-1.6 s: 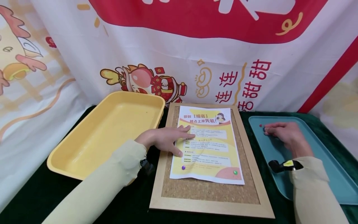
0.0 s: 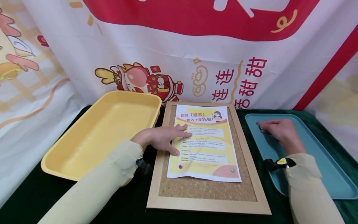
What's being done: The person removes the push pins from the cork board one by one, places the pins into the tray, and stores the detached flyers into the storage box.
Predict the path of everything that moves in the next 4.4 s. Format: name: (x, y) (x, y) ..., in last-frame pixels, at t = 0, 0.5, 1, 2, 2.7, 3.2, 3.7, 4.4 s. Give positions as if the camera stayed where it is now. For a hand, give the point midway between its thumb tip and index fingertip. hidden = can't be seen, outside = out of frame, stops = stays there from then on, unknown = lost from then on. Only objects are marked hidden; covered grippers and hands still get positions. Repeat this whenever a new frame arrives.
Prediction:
right hand: (258, 125) (259, 123) (259, 121) (248, 112) (239, 112) (226, 114) (214, 120) (207, 124)

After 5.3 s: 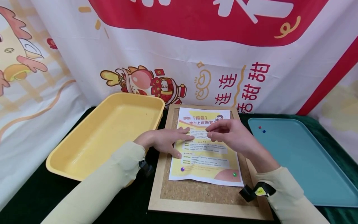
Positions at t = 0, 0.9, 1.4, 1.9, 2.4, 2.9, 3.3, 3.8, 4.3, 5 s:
right hand: (205, 133) (199, 139) (193, 145) (188, 151) (183, 158) (181, 166) (180, 170) stops

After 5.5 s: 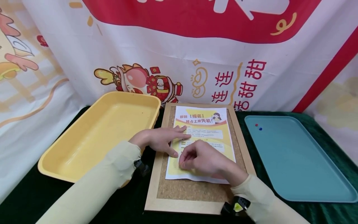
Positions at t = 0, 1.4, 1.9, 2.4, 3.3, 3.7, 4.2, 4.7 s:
purple push pin: hidden (206, 140) (212, 135) (219, 132) (238, 124) hidden hidden hidden
right hand: (179, 165) (202, 139) (209, 135) (215, 130) (233, 122) (242, 118) (250, 117) (257, 116)

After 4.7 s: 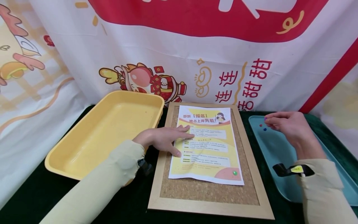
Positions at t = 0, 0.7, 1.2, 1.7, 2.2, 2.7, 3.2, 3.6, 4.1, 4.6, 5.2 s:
right hand: (262, 116) (265, 120) (266, 122) (267, 128) (265, 130) (265, 130) (265, 131) (266, 132) (266, 131) (267, 130) (252, 130)

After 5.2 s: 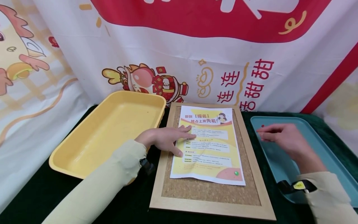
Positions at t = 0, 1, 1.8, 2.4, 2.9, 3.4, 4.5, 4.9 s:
right hand: (254, 131) (240, 142) (234, 151) (231, 157) (233, 169) (232, 174) (231, 173) (230, 168)

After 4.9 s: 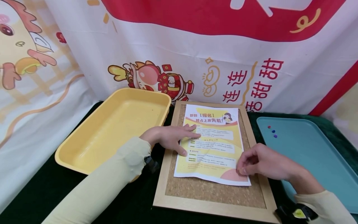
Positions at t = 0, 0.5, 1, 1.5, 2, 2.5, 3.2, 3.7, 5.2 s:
green push pin: hidden hidden hidden (284, 132) (283, 135) (281, 139) (279, 140) (279, 142) hidden
right hand: (235, 169) (243, 148) (262, 133) (282, 128) (281, 132) (280, 136) (279, 137) (278, 139) (241, 116)

